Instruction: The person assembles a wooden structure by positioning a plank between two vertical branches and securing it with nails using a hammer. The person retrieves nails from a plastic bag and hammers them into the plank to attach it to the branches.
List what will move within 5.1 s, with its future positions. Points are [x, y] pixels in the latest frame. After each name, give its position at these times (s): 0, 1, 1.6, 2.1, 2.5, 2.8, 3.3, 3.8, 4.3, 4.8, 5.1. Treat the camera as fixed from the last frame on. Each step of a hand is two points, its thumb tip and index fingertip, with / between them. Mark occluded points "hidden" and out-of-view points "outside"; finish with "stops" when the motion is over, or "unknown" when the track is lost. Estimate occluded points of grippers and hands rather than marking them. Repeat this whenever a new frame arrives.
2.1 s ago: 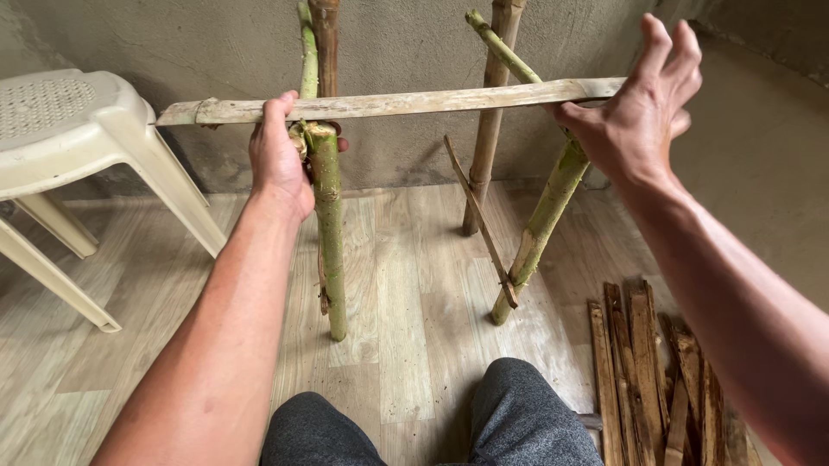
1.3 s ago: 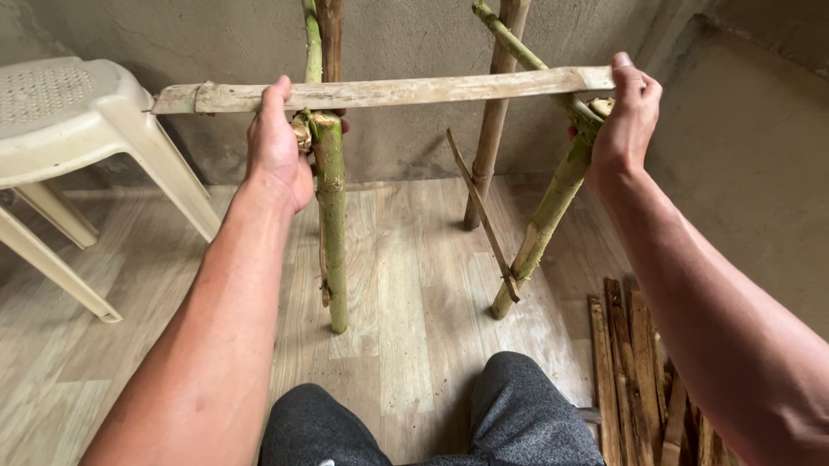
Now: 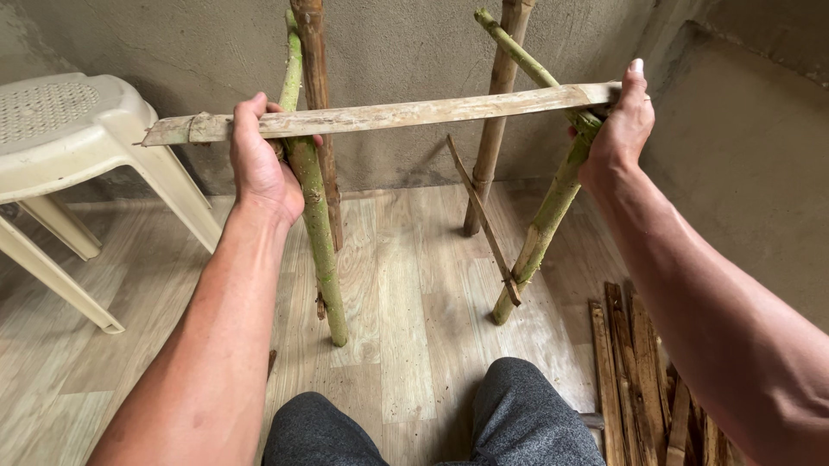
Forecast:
pale bamboo plank: [386, 115] [402, 114] [395, 111] [395, 108] [400, 109] [411, 109] [412, 114] [408, 112] [405, 113] [409, 112] [412, 110]
left hand: [260, 99]/[278, 117] [294, 107]/[297, 111] [284, 102]/[290, 111] [272, 97]/[277, 109] [272, 98]/[277, 108] [267, 100]/[272, 113] [268, 103]/[273, 118] [273, 101]/[275, 104] [271, 102]/[272, 100] [261, 101]/[265, 112] [269, 99]/[268, 107]
right hand: [642, 66]/[616, 92] [607, 63]/[600, 90] [596, 72]/[588, 86] [608, 75]/[593, 87] [611, 75]/[599, 86] [620, 78]/[609, 86] [625, 82]/[612, 90] [616, 84]/[606, 96] [615, 85]/[606, 93] [615, 86]/[604, 92] [619, 82]/[627, 90]

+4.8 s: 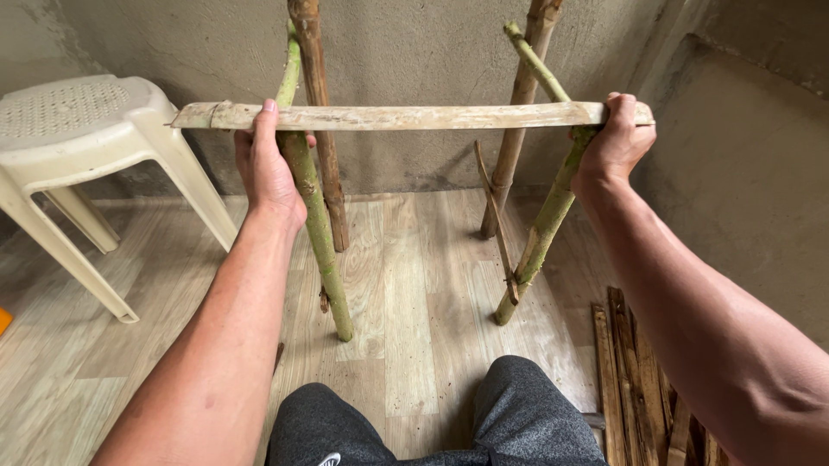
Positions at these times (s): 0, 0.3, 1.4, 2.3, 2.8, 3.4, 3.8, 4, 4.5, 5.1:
pale bamboo plank: [413, 118] [416, 116] [407, 123] [410, 120] [406, 120] [397, 125] [397, 125] [400, 124] [394, 124] [373, 112]
green branch and bamboo frame: [312, 201] [315, 198] [319, 207] [342, 243] [342, 243] [342, 243] [342, 243] [342, 243] [342, 243] [363, 156]
green branch and bamboo frame: [558, 197] [559, 199] [561, 203] [561, 206] [564, 195] [564, 196] [564, 203] [564, 200] [562, 201] [541, 202]
left hand: [268, 105]/[272, 116] [276, 103]/[276, 111] [273, 120]/[148, 120] [479, 121]/[447, 140] [478, 119]/[444, 141] [480, 132]/[434, 147] [480, 142]/[442, 127] [471, 125]/[446, 91] [315, 183]/[263, 166] [386, 155]/[372, 164]
right hand: [619, 96]/[608, 101] [622, 91]/[631, 99] [615, 98]/[626, 103] [619, 98]/[629, 107] [623, 94]/[620, 107] [613, 114]/[610, 117] [608, 113]/[608, 118] [610, 112]/[610, 118] [608, 111]/[607, 118] [578, 103]/[584, 113]

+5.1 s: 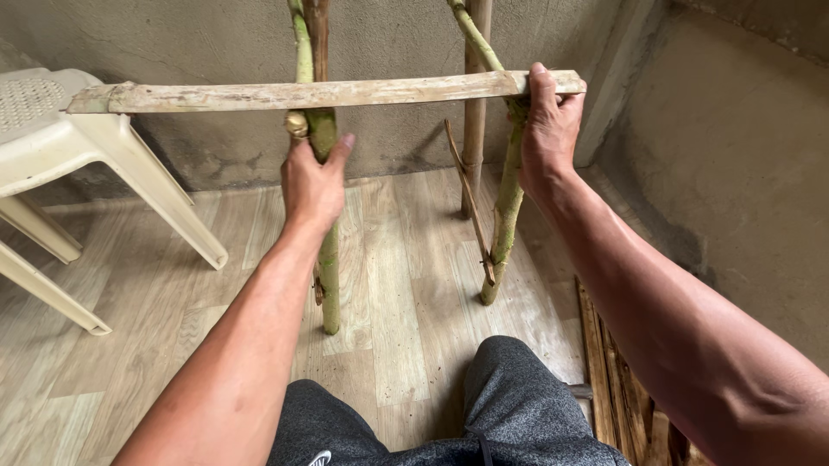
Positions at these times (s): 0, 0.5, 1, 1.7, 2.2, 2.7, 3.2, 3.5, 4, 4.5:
pale bamboo plank: [332, 93] [332, 109] [330, 135] [387, 141] [362, 155] [325, 171] [342, 203] [294, 215] [300, 217] [364, 249]
green branch and bamboo frame: [323, 140] [394, 142] [416, 149] [425, 153] [425, 163] [426, 164] [388, 139] [370, 138] [375, 141] [332, 271]
green branch and bamboo frame: [512, 175] [491, 190] [475, 195] [484, 177] [489, 171] [491, 173] [465, 194] [440, 195] [448, 191] [448, 191]
left hand: [349, 138]/[336, 149] [417, 141]/[404, 116] [438, 160]/[420, 133] [440, 166]/[422, 153] [438, 176]/[414, 155] [440, 177]/[421, 160] [404, 159]/[406, 150] [385, 160]/[384, 156] [390, 156]/[352, 129] [408, 242]/[363, 218]
right hand: [540, 69]/[548, 79] [498, 78]/[509, 88] [472, 82]/[484, 96] [509, 34]/[506, 37] [550, 40]/[542, 46] [565, 51]/[543, 67] [512, 58]/[494, 74] [486, 82]/[474, 91] [497, 84]/[484, 93] [620, 187]/[603, 194]

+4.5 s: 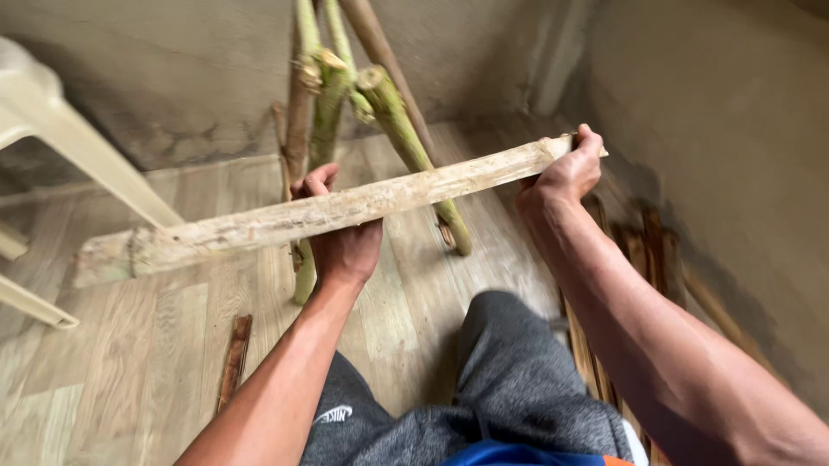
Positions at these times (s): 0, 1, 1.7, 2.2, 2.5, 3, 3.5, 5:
pale bamboo plank: [343, 208] [369, 316] [424, 404] [453, 455] outside outside outside outside
claw hammer: [557, 325] [557, 325] [557, 325] [557, 325] [592, 419] [600, 412] [558, 400] [558, 400]
left hand: [387, 195]/[339, 175] [437, 313]/[440, 311] [459, 408]/[459, 408] outside outside/[544, 455] outside/[529, 463] outside outside/[824, 403]
right hand: [590, 125]/[574, 134] [582, 380]/[571, 374] outside outside outside/[620, 465] outside outside/[624, 458] outside

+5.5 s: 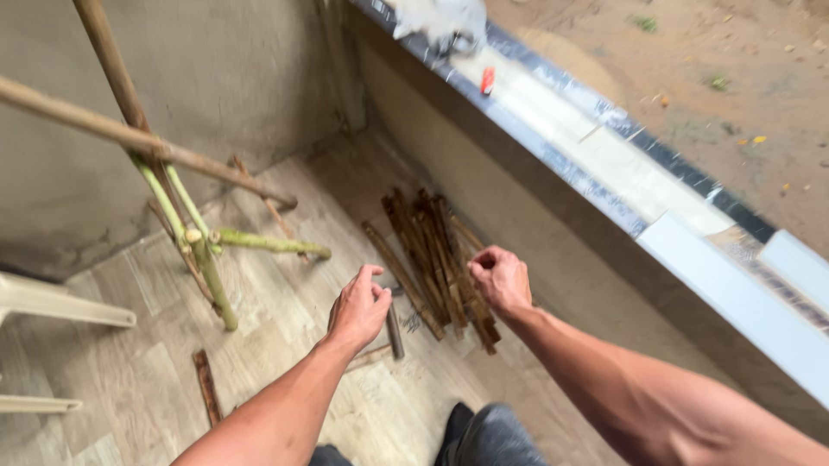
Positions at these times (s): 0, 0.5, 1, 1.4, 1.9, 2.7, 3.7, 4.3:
clear plastic bag of nails: [440, 22] [440, 22] [440, 22] [440, 22] [440, 22] [440, 22] [449, 34] [477, 25]
left hand: [385, 291]/[377, 271] [402, 236]/[394, 224] [419, 179]/[414, 173] [389, 128]/[387, 126] [394, 52]/[393, 54] [445, 51]/[447, 40] [441, 52]/[411, 54] [455, 38]/[456, 45]
right hand: [470, 263]/[474, 265] [518, 212]/[518, 216] [529, 154]/[529, 160] [494, 103]/[496, 111] [474, 36]/[475, 43] [461, 55]/[442, 43] [469, 42]/[488, 32] [503, 36]/[509, 46]

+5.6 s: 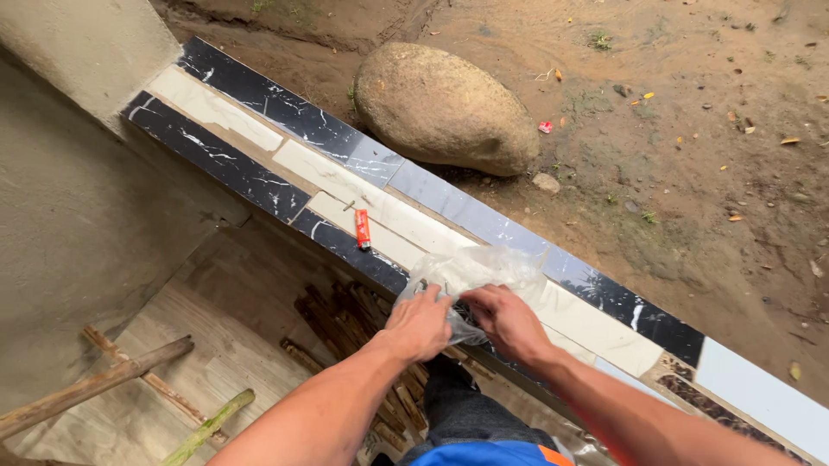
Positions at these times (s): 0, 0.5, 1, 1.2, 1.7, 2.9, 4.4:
clear plastic bag of nails: [474, 287] [476, 287] [470, 284] [471, 290] [459, 302] [503, 303] [503, 303]
small metal nail: hidden hidden hidden hidden [453, 300] outside outside
left hand: [445, 326]/[448, 301] [440, 323]/[439, 304] [440, 313]/[438, 284] [438, 312]/[435, 279] [415, 299]/[417, 272] outside outside
right hand: [472, 308]/[464, 297] [451, 293]/[460, 293] [446, 285]/[458, 284] [444, 279]/[460, 277] [448, 285]/[448, 286] outside outside

